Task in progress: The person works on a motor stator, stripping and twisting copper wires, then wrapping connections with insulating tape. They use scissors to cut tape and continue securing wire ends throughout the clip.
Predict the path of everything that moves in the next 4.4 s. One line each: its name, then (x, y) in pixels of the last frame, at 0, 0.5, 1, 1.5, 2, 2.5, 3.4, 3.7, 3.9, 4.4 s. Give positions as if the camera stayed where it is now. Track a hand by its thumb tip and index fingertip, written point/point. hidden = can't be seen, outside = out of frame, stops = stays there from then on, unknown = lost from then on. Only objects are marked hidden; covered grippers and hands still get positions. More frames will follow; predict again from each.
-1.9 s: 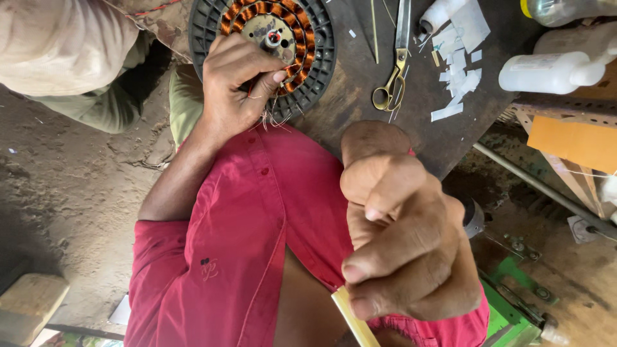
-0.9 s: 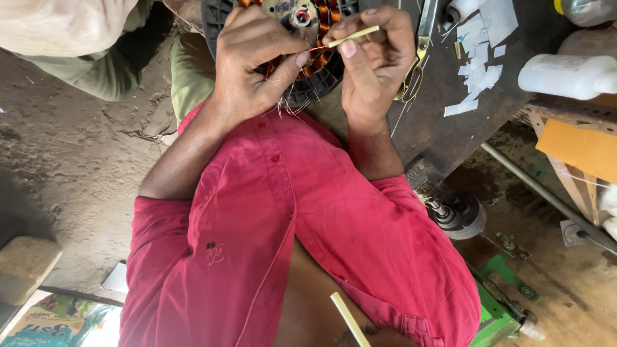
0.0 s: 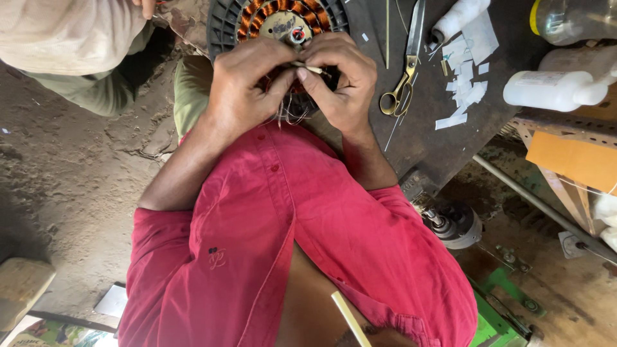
pale yellow insulating sleeve: (309, 67) (304, 67) (293, 73) (298, 75) (297, 71) (296, 66) hidden hidden hidden hidden
pale yellow insulating sleeve: (351, 320) (351, 320) (351, 320) (357, 322) (324, 61) (350, 48) (336, 62) (320, 71) (316, 70) (294, 65)
left hand: (294, 72)/(293, 60) (288, 79)/(287, 61) (292, 87)/(290, 72) (292, 75)/(296, 70) (303, 86)/(299, 80) (302, 86)/(299, 81) (303, 81)/(302, 75) (303, 80)/(299, 67) (299, 82)/(293, 63) (304, 92)/(298, 82)
right hand: (300, 69)/(309, 64) (325, 91)/(320, 81) (314, 114)/(314, 95) (384, 300)/(408, 295) (306, 89)/(307, 67) (332, 72)/(336, 66) (333, 69)/(345, 43) (316, 74)/(319, 64) (308, 74)/(315, 59) (299, 88)/(302, 75)

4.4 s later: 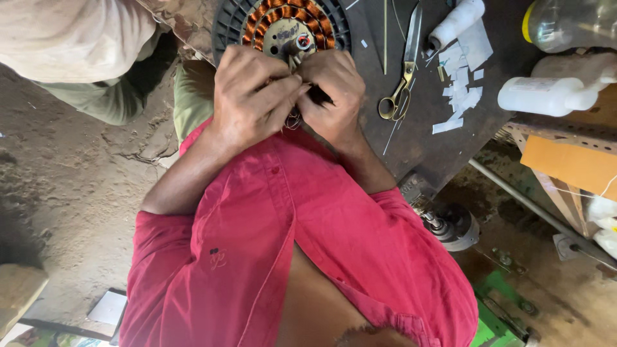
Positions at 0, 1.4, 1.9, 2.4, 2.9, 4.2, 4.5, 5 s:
round motor stator with copper coils on black base: (283, 43) (285, 44) (289, 48) (288, 47) (295, 55) (290, 41) (288, 43) (284, 44)
pale yellow insulating sleeve: (293, 66) (300, 66) (305, 71) (302, 70) hidden hidden hidden hidden
left hand: (304, 90)/(297, 81) (295, 106)/(307, 81) (307, 110)/(305, 107) (304, 101)/(316, 89) (311, 96)/(318, 83) (324, 96)/(327, 85) (325, 100)/(327, 88) (322, 101)/(322, 90)
right hand: (298, 87)/(301, 74) (328, 85)/(329, 78) (335, 95)/(335, 88) (331, 93)/(333, 89) (330, 88)/(336, 86) (332, 105)/(340, 104) (335, 98)/(340, 95) (335, 99)/(340, 96)

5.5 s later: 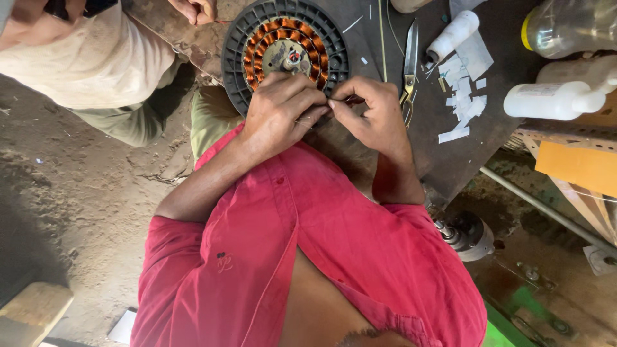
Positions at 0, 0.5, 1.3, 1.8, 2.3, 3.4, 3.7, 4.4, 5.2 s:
right hand: (332, 102)/(334, 97) (331, 92)/(334, 92) (331, 108)/(338, 108) (339, 99)/(346, 95) (325, 108)/(332, 102) (335, 110)/(338, 107) (336, 115)/(331, 122) (341, 111)/(331, 114) (335, 113)/(339, 107)

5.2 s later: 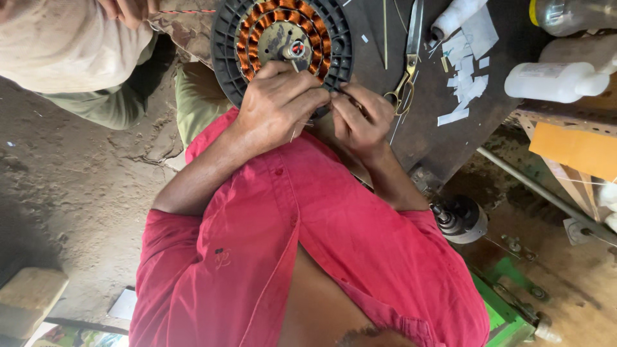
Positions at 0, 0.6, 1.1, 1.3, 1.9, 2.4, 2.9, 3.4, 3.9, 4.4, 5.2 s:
right hand: (334, 98)/(339, 91) (331, 100)/(337, 96) (339, 95)/(340, 90) (329, 105)/(337, 100) (332, 105)/(338, 103) (334, 102)/(341, 96) (338, 100)/(341, 95) (339, 104)/(340, 103) (326, 106)/(327, 103) (326, 111)/(329, 103) (325, 110)/(334, 100)

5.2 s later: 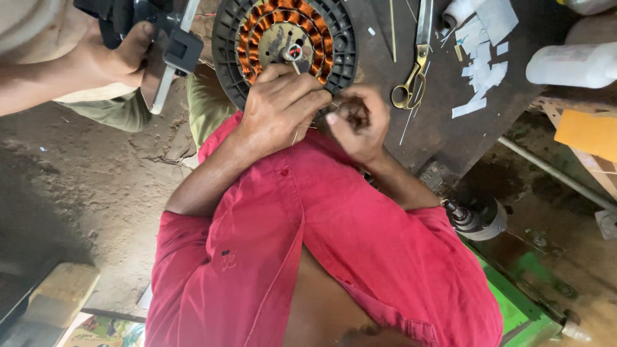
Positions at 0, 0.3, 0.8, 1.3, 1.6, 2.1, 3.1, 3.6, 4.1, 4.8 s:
right hand: (331, 108)/(339, 98) (337, 101)/(342, 95) (336, 106)/(339, 101) (337, 104)/(344, 99) (331, 108)/(337, 101) (335, 104)/(339, 102) (334, 106)/(343, 103) (334, 102)/(342, 101) (340, 108)/(351, 98) (338, 107)/(353, 97)

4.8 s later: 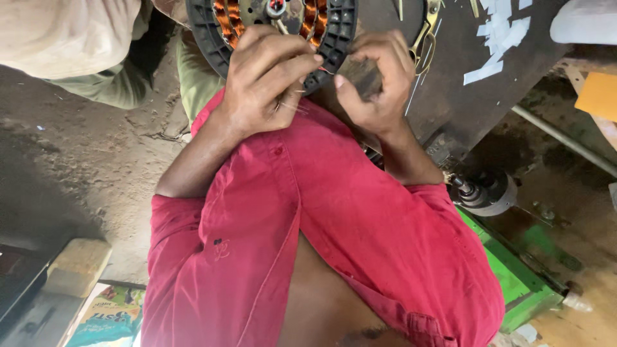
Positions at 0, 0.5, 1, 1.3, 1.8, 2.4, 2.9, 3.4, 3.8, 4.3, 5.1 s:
round motor stator with copper coils on black base: (271, 10) (264, 4) (276, 7) (270, 11) (269, 7) (266, 2) (254, 5) (262, 5) (262, 4) (265, 7) (264, 2)
pale yellow insulating sleeve: (282, 28) (289, 20) (285, 28) (283, 43) (279, 29) (285, 34) (283, 37) (282, 41) (279, 36) (284, 38) (285, 44)
left hand: (301, 72)/(316, 58) (277, 96)/(215, 14) (258, 87)/(242, 20) (259, 77)/(258, 45) (270, 65)/(255, 49) (267, 49)/(263, 30) (290, 58)/(285, 39) (282, 56)/(276, 55) (274, 59)/(275, 47) (272, 59)/(276, 47) (279, 55)/(276, 40)
right hand: (336, 76)/(353, 64) (316, 52)/(287, 46) (286, 55)/(291, 46) (305, 53)/(306, 47) (267, 65)/(273, 55) (296, 41)/(302, 37) (292, 57)/(293, 48) (337, 19)/(334, 11) (304, 57)/(305, 37) (302, 42)/(305, 43) (303, 47)/(306, 47)

